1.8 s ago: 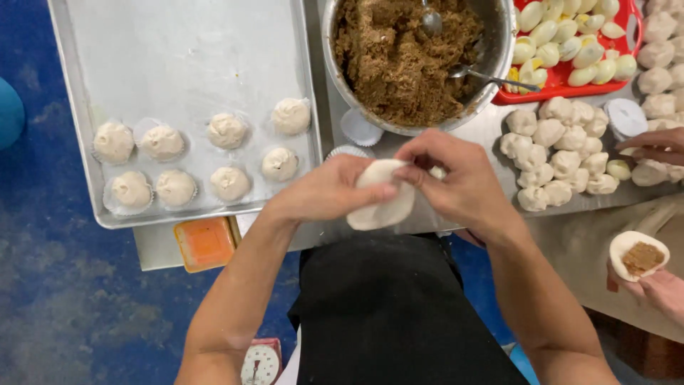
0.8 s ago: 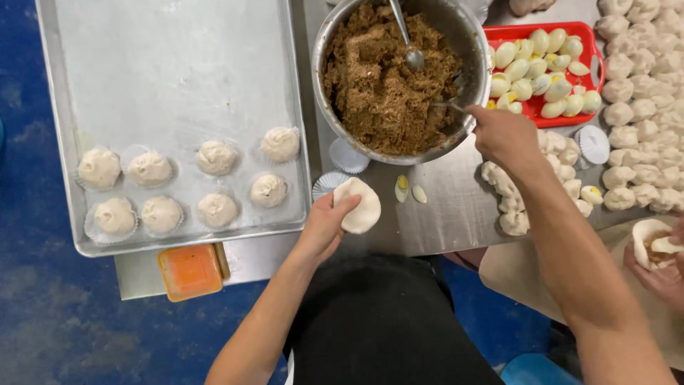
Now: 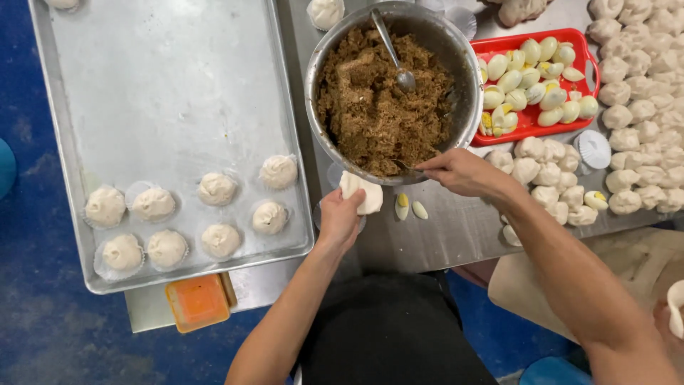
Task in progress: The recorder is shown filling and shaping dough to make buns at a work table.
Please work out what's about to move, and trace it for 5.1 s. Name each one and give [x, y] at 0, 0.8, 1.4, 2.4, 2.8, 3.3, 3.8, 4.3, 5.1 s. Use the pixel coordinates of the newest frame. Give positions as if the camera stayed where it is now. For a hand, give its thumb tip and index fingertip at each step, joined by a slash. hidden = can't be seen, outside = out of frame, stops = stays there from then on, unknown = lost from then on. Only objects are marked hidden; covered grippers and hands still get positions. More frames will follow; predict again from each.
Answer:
white dough bun: [362, 192] [348, 168] [364, 169] [370, 175] [360, 184] [367, 209] [375, 220] [372, 223] [390, 221]
metal spoon: [413, 167] [418, 177] [390, 182] [408, 164] [436, 151] [444, 162] stops
left hand: [362, 192]/[363, 183] [336, 159]/[347, 152] [351, 165]/[365, 157] [361, 170]/[363, 161] [361, 181]/[359, 168] [371, 213]/[368, 193] [378, 224]/[376, 206] [376, 227]/[374, 208] [387, 223]/[390, 207]
right hand: [427, 177]/[416, 172] [436, 193]/[427, 176] [413, 213]/[403, 191] [441, 187]/[428, 171] [451, 160]/[444, 153] [481, 196]/[475, 187] [424, 215]/[428, 206] [416, 183]/[418, 176] [410, 221]/[412, 206]

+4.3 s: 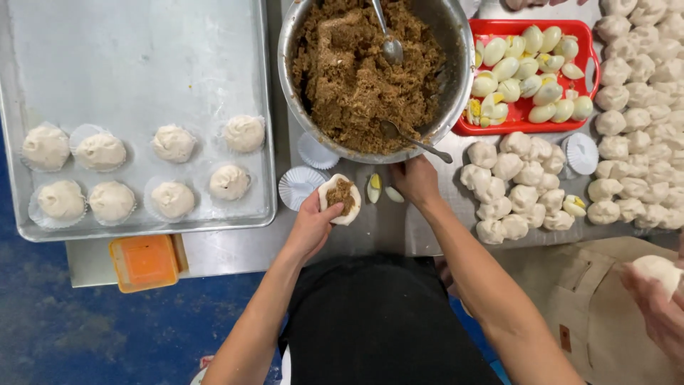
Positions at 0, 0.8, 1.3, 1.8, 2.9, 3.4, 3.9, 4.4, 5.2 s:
white dough bun: [340, 199] [359, 199] [364, 190] [364, 186] [384, 207] [385, 216] [377, 197] [380, 194] [371, 199]
boiled egg wedge: [394, 195] [381, 193] [367, 190] [366, 185] [383, 200] hidden hidden hidden hidden
left hand: [343, 203]/[344, 183] [355, 200]/[361, 184] [366, 197]/[367, 176] [369, 194]/[362, 169] [381, 216]/[393, 184] [381, 213]/[400, 186] [363, 196]/[373, 174] [355, 187]/[374, 174] [351, 203]/[373, 174]
right hand: [394, 164]/[398, 156] [379, 201]/[383, 186] [379, 208]/[382, 195] [387, 204]/[392, 196] [401, 216]/[399, 186] [400, 225]/[397, 210] [389, 211]/[395, 191] [388, 207]/[396, 188] [389, 212]/[390, 194]

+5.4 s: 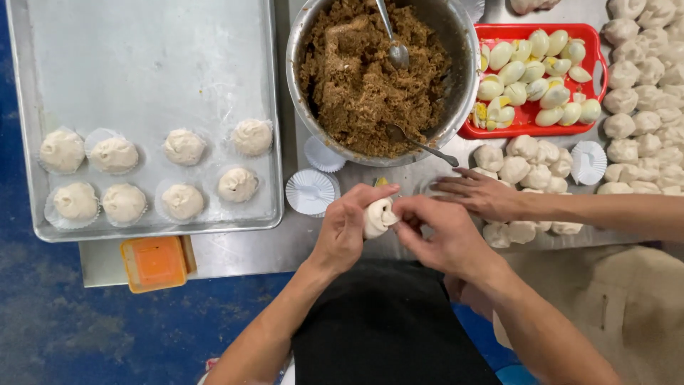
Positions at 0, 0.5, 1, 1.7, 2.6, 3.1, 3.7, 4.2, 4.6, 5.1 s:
white dough bun: [378, 217] [380, 204] [382, 207] [374, 225] [357, 231] [303, 195] [365, 231] [395, 227] stops
white dough bun: [496, 235] [496, 235] [496, 235] [496, 235] [496, 235] [496, 235] [496, 235] [496, 234] [467, 262] [385, 235]
white paper liner: [310, 191] [310, 191] [310, 191] [310, 191] [310, 191] [296, 194] [364, 234] [394, 229] stops
left hand: [346, 209]/[389, 190] [338, 189]/[383, 184] [357, 189]/[390, 191] [355, 201]/[383, 209] [328, 215]/[345, 209] [278, 225]/[309, 220] [282, 216]/[298, 197] [306, 204]/[325, 189] [360, 194]/[396, 192] [342, 177]/[399, 132]
right hand: [396, 227]/[394, 210] [398, 211]/[402, 195] [397, 216]/[398, 202] [386, 231]/[389, 221] [354, 252]/[349, 217] [306, 208]/[297, 185] [363, 248]/[367, 209] [492, 234]/[508, 227] [488, 252]/[477, 243] [384, 191]/[438, 116]

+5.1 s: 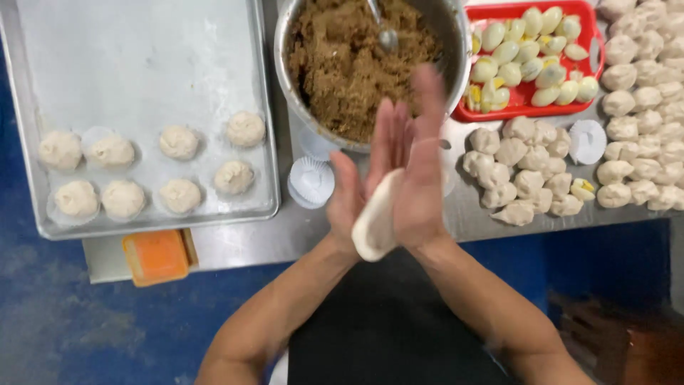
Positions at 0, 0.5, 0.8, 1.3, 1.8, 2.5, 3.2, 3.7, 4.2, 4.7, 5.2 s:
white dough bun: [378, 216] [357, 220] [376, 233] [339, 204] [326, 160] [339, 120] [344, 157] [347, 132] [341, 131] [346, 135] [349, 141]
metal spoon: [442, 143] [442, 143] [442, 143] [403, 124] [362, 149] [362, 123] [379, 134] [372, 120] [376, 117] [381, 117] [375, 128]
left hand: [333, 158]/[391, 113] [327, 146]/[384, 135] [379, 245]/[387, 234] [331, 198]/[344, 198] [318, 150]/[328, 146] [315, 112]/[335, 106] [330, 148]/[342, 140] [350, 130]/[344, 115] [346, 127]/[338, 116] [351, 134]/[342, 118] [352, 136]/[352, 125]
right hand: [373, 167]/[426, 91] [384, 211]/[382, 167] [406, 217]/[407, 204] [423, 144]/[423, 142] [382, 150]/[370, 139] [399, 159]/[384, 134] [406, 157]/[394, 146] [402, 172]/[394, 142] [400, 172]/[396, 142] [405, 172]/[401, 139] [406, 182]/[399, 149]

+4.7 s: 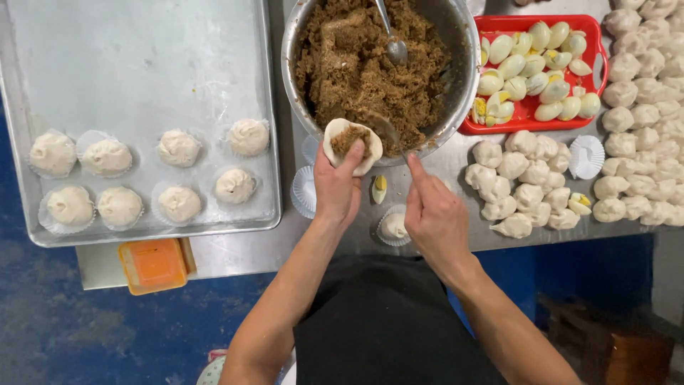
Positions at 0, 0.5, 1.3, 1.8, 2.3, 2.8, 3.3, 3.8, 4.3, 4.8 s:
white dough bun: [353, 147] [356, 153] [352, 164] [338, 199] [350, 200] [356, 201] [361, 196] [363, 190] [372, 207] [386, 214]
metal spoon: [398, 143] [392, 155] [407, 140] [408, 163] stops
boiled egg wedge with yolk: [378, 188] [378, 188] [378, 188] [379, 179] [355, 197] [369, 208] [362, 198] [369, 194] [369, 204] [386, 208]
left hand: [358, 145]/[348, 128] [359, 147]/[359, 135] [342, 158]/[350, 145] [332, 198]/[342, 186] [350, 197]/[355, 188] [361, 199]/[362, 183] [363, 204]/[366, 177] [376, 202]/[365, 170] [375, 213]/[378, 183] [393, 217]/[399, 190]
right hand: [413, 188]/[410, 155] [413, 197]/[407, 164] [419, 155]/[415, 141] [372, 188]/[382, 174] [364, 214]/[359, 189] [378, 211]/[369, 198] [384, 188]/[380, 176] [396, 200]/[399, 192] [403, 208]/[405, 191] [409, 218]/[411, 195]

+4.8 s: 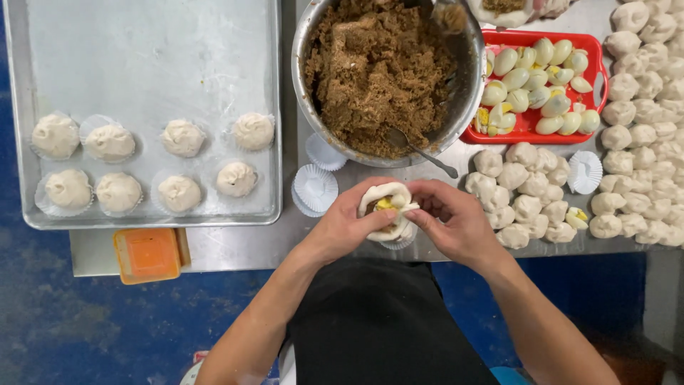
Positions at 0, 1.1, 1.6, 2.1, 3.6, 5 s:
white dough bun: [386, 211] [375, 205] [376, 189] [366, 197] [374, 201] [344, 230]
left hand: [392, 213]/[400, 187] [372, 202]/[381, 178] [351, 184]/[374, 176] [338, 216]/[359, 170] [351, 185]/[389, 176] [312, 216]/[342, 205]
right hand: [408, 215]/[412, 192] [385, 212]/[390, 196] [383, 205]/[392, 182] [390, 204]/[383, 191] [390, 210]/[391, 195] [343, 251]/[334, 215]

